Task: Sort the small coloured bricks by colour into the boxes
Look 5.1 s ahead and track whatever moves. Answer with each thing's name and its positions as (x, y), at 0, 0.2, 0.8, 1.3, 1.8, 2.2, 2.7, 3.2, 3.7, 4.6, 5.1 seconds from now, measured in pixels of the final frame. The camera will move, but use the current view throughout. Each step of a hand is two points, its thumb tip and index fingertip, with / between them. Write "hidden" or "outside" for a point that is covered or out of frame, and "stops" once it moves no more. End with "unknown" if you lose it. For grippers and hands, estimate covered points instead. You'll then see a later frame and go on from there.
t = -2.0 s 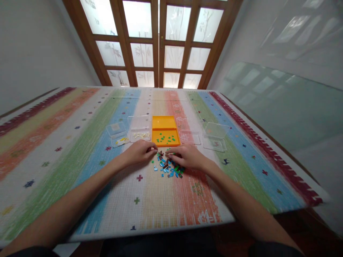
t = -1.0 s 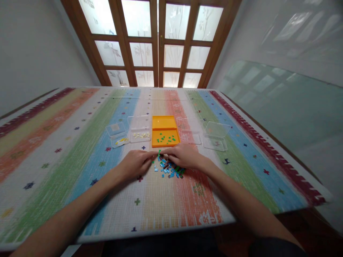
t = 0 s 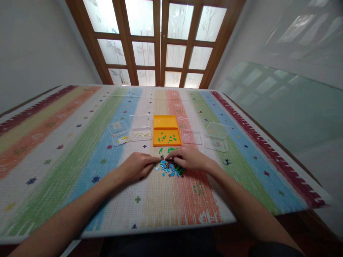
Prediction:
left hand: (154, 164)/(163, 161) (154, 164)/(162, 164) (153, 164)/(159, 166) (150, 163)/(153, 167) (149, 161)/(152, 164) (152, 163)/(157, 165) (156, 165)/(162, 165) (172, 177)/(181, 164) (177, 179)/(184, 158) (176, 176)/(182, 159) (175, 176)/(181, 161)
right hand: (174, 160)/(165, 162) (172, 161)/(161, 162) (175, 164)/(166, 169) (169, 162)/(161, 164) (173, 167)/(164, 170) (171, 162)/(166, 166) (182, 161)/(173, 164) (189, 166)/(179, 170) (191, 167)/(179, 171) (193, 159)/(183, 162) (192, 161)/(189, 163)

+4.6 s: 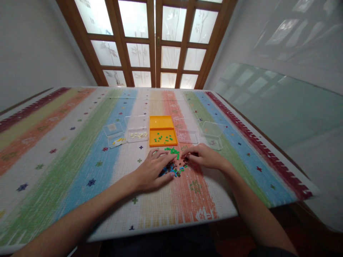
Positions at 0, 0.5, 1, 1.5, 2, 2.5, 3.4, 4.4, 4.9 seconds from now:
small white brick: hidden hidden hidden hidden hidden hidden (179, 156) (174, 155) (141, 128)
left hand: (173, 175)/(178, 159) (171, 176)/(177, 161) (168, 175)/(173, 160) (169, 171)/(172, 172) (170, 169)/(174, 170) (171, 169)/(174, 170) (173, 164)/(174, 166) (171, 161)/(173, 161) (141, 131)/(140, 132)
right hand: (189, 158)/(180, 161) (188, 160)/(186, 162) (187, 160)/(186, 161) (181, 172)/(179, 173) (180, 172)/(178, 173) (180, 172)/(180, 174) (179, 161)/(178, 163) (172, 158)/(173, 159) (181, 149)/(180, 152)

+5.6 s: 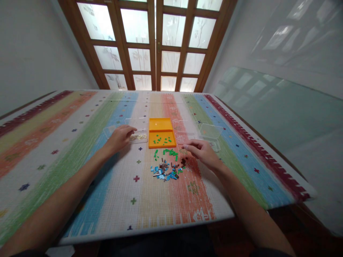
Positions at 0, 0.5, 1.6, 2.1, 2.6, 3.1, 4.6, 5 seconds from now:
left hand: (132, 133)/(137, 134) (144, 146)/(151, 144) (166, 173)/(176, 169) (177, 179)/(180, 177) (175, 175)/(177, 176) (172, 174)/(178, 174) (171, 173)/(174, 171) (173, 176)/(176, 168)
right hand: (183, 147)/(182, 151) (184, 159)/(184, 159) (184, 172)/(185, 172) (187, 170)/(186, 173) (179, 154)/(178, 157) (185, 172)/(178, 176) (186, 166)/(182, 169) (188, 166)/(181, 167)

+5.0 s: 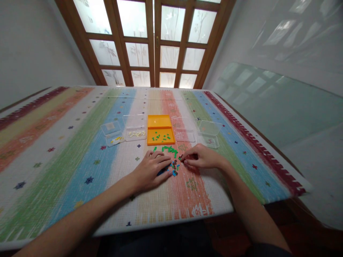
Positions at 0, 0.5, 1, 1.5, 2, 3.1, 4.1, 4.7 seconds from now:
left hand: (172, 173)/(174, 165) (173, 177)/(177, 172) (172, 173)/(174, 169) (173, 174)/(175, 166) (172, 175)/(175, 171) (173, 179)/(176, 177) stops
right hand: (187, 162)/(180, 164) (184, 163)/(176, 161) (186, 165)/(176, 168) (188, 164)/(178, 167) (185, 168)/(175, 169) (185, 170)/(176, 174) (185, 175)/(176, 178) (184, 177)/(177, 181)

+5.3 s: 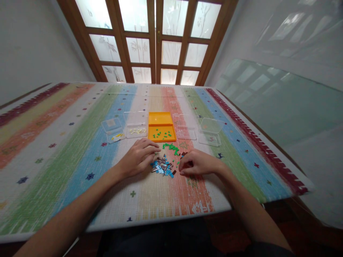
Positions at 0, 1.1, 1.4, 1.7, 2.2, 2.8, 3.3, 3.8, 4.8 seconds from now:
left hand: (154, 154)/(162, 154) (160, 155)/(168, 158) (162, 157)/(169, 161) (161, 156)/(170, 160) (160, 155)/(168, 161) (154, 151)/(160, 159) (147, 141)/(155, 150) (152, 144)/(157, 156) (155, 147)/(162, 161)
right hand: (181, 173)/(181, 175) (176, 159)/(177, 161) (173, 160)/(175, 161) (177, 151)/(179, 155) (185, 152)/(179, 156) (183, 158)/(178, 162) (181, 160)/(176, 163) (180, 159)/(175, 162) (178, 164)/(172, 167)

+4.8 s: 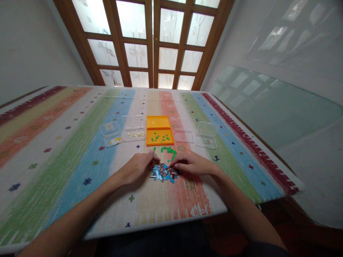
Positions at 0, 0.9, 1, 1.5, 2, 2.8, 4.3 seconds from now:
bunch of green bricks: (174, 153) (174, 153) (174, 153) (174, 153) (174, 155) (174, 154) (165, 132)
left hand: (154, 150)/(161, 165) (149, 146)/(151, 154) (151, 149)/(151, 154) (156, 159)/(158, 150) (154, 158)/(156, 151) (154, 158)/(157, 151) (153, 157)/(153, 154)
right hand: (176, 167)/(170, 171) (178, 157)/(175, 158) (178, 156)/(175, 155) (175, 159)/(171, 153) (176, 160)/(174, 156) (176, 157)/(173, 159) (166, 133)/(165, 136)

